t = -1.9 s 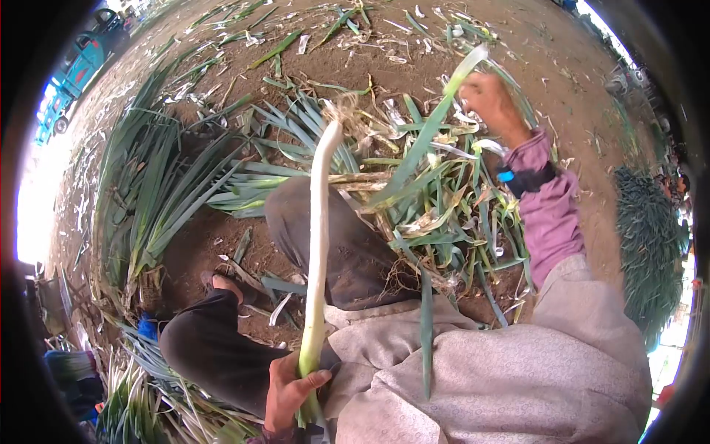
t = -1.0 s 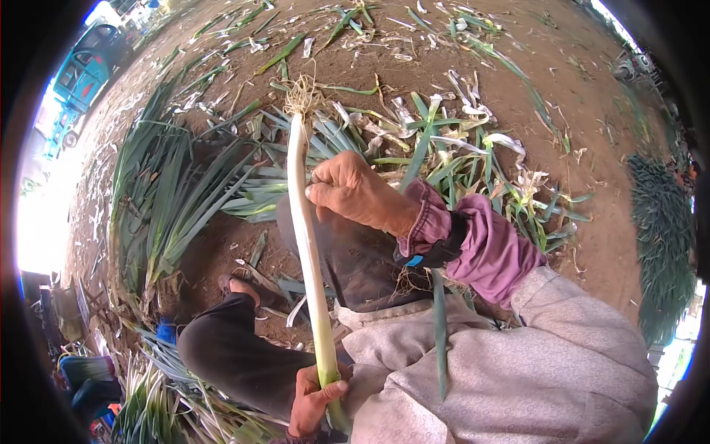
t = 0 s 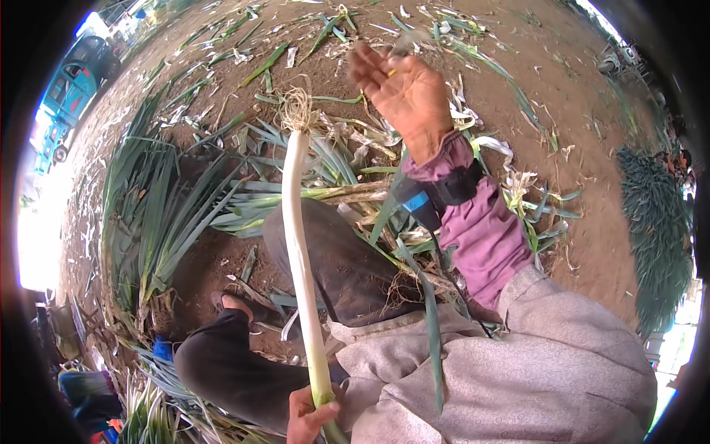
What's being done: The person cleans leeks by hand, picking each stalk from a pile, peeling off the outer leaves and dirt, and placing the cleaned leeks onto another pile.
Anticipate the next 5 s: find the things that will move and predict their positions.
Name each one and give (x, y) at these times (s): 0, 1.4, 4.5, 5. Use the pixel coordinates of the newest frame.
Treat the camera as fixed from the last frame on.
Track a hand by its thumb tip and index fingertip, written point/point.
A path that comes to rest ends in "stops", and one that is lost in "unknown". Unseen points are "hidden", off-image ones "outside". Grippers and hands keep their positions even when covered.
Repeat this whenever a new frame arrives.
slender white leek with roots: (304, 289) outside hidden hidden
left hand: (330, 412)/(330, 389) outside unknown
right hand: (387, 61)/(377, 59) (240, 230)/(241, 238) unknown

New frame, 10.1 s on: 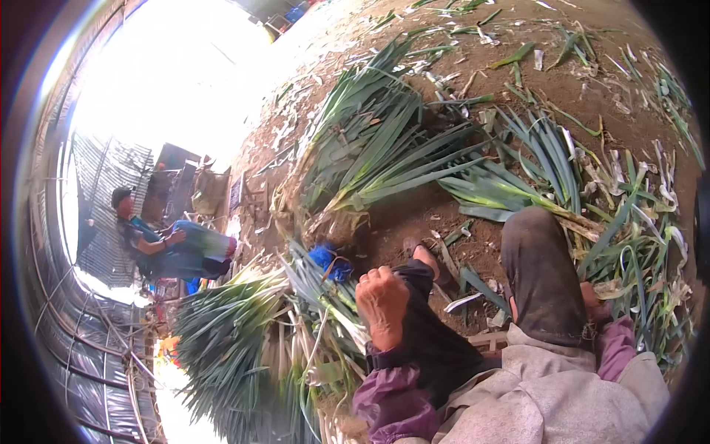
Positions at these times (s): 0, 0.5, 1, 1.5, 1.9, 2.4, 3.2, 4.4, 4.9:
thick leek with broad green leaves: hidden (665, 235) (682, 183) (576, 310) (581, 306) (582, 238) (470, 218) (571, 265) (565, 341)
dirty green outer leek leaf: hidden hidden hidden hidden hidden hidden hidden (575, 323) (639, 212)
left hand: (390, 278)/(384, 280) (389, 277)/(382, 278) (430, 293)/(424, 283) (506, 339)/(505, 330) (527, 330)/(501, 322) (513, 311)/(502, 308) (447, 289)/(443, 291) (565, 350)/(559, 332) (517, 409)/(521, 401)
right hand: (568, 296)/(571, 293) (695, 248)/(697, 241) unknown

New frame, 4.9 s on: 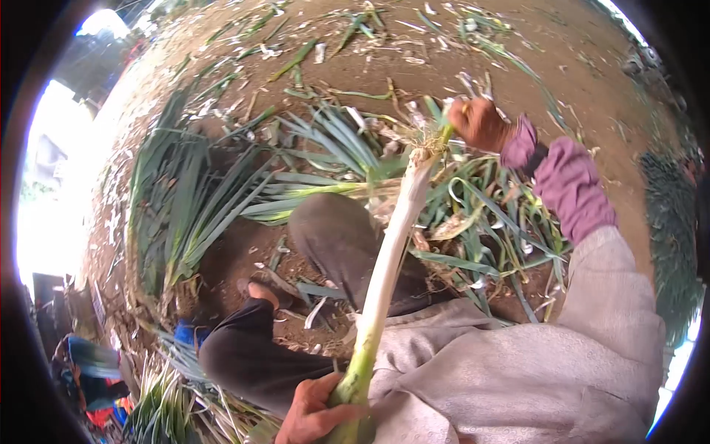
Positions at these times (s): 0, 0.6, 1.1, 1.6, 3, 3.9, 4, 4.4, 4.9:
thick leek with broad green leaves: (372, 322) (303, 308) (304, 290) (290, 293) (259, 301) (225, 318) (228, 320) (230, 327) (217, 345)
thin white leek sheath: hidden hidden hidden hidden hidden hidden hidden (240, 322) (231, 191)
left hand: (355, 411)/(361, 400) (316, 370)/(311, 362) (332, 357)/(321, 328) (319, 361)/(331, 351) (279, 345)/(274, 338) (265, 365)/(260, 348) (271, 366)/(266, 348) (272, 386)/(278, 365) (290, 432)/(291, 418)
right hand: (456, 117)/(459, 115) (397, 211)/(395, 195) (294, 253)/(298, 270) (282, 263)/(276, 284) (273, 348)/(278, 350) (264, 318)/(263, 304) (246, 342)/(248, 326) (250, 341)/(257, 336) (282, 192)/(284, 185)

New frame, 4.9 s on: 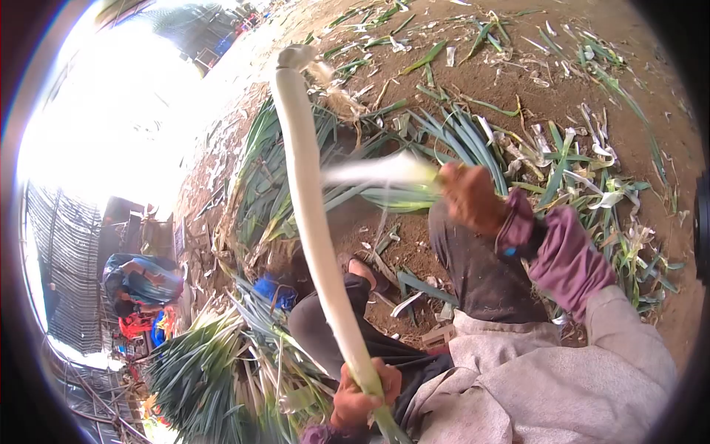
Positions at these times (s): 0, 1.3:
thick leek with broad green leaves: (336, 305) (430, 263)
left hand: (375, 402)/(377, 390) (431, 327)/(423, 326)
right hand: (438, 184)/(440, 178) (440, 293)/(427, 282)

